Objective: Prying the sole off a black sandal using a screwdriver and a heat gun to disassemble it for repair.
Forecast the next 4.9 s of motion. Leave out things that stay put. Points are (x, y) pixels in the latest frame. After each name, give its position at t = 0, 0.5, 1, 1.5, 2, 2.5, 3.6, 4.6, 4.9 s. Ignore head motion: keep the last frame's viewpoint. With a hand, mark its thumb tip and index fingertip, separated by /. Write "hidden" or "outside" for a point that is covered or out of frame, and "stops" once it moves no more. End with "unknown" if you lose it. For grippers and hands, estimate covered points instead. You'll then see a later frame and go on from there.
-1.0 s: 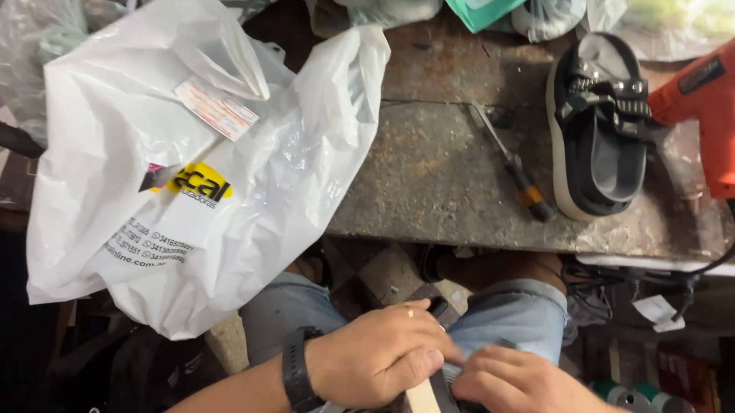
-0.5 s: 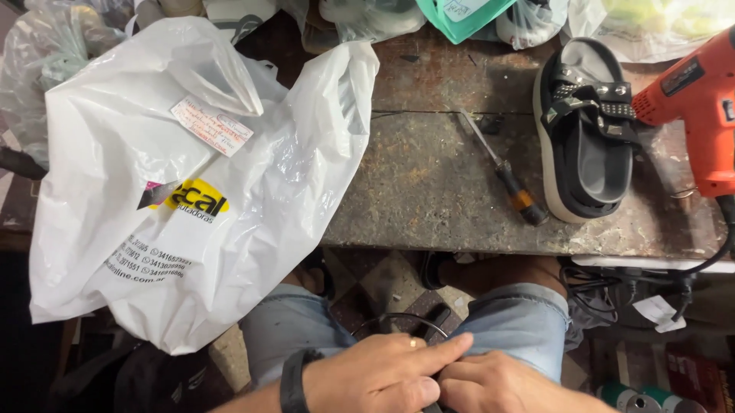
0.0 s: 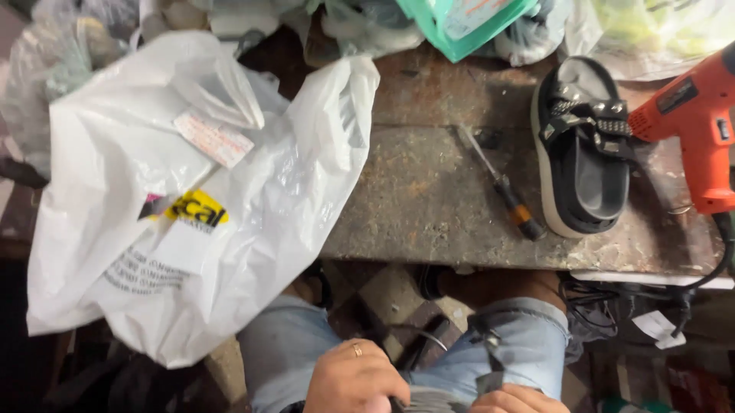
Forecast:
black sandal with cream platform sole: outside outside outside outside outside outside outside (411, 394) (443, 394)
left hand: (383, 385)/(400, 403) (419, 389)/(467, 345) outside/(452, 357) outside/(441, 388) outside outside/(405, 407) outside outside outside/(447, 343)
right hand: (493, 398)/(471, 412) outside/(431, 404) outside outside outside outside/(448, 412) outside unknown

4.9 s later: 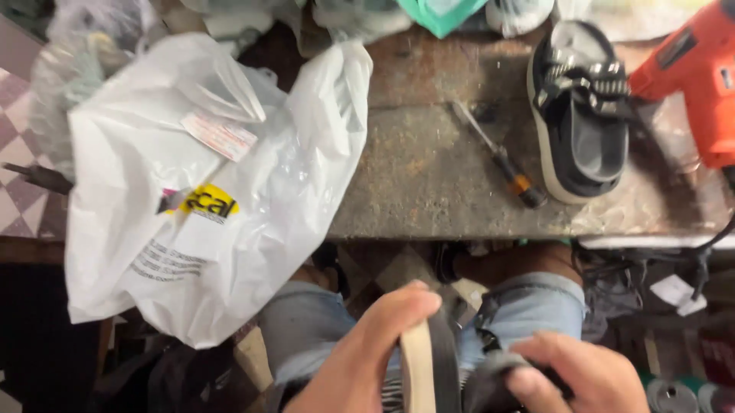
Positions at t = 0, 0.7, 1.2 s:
black sandal with cream platform sole: (439, 369) (456, 291) (437, 320)
left hand: outside/(433, 317) (454, 226)/(465, 162) (456, 252)/(479, 234)
right hand: (516, 381)/(514, 368) (466, 275)/(444, 228) (452, 267)/(432, 251)

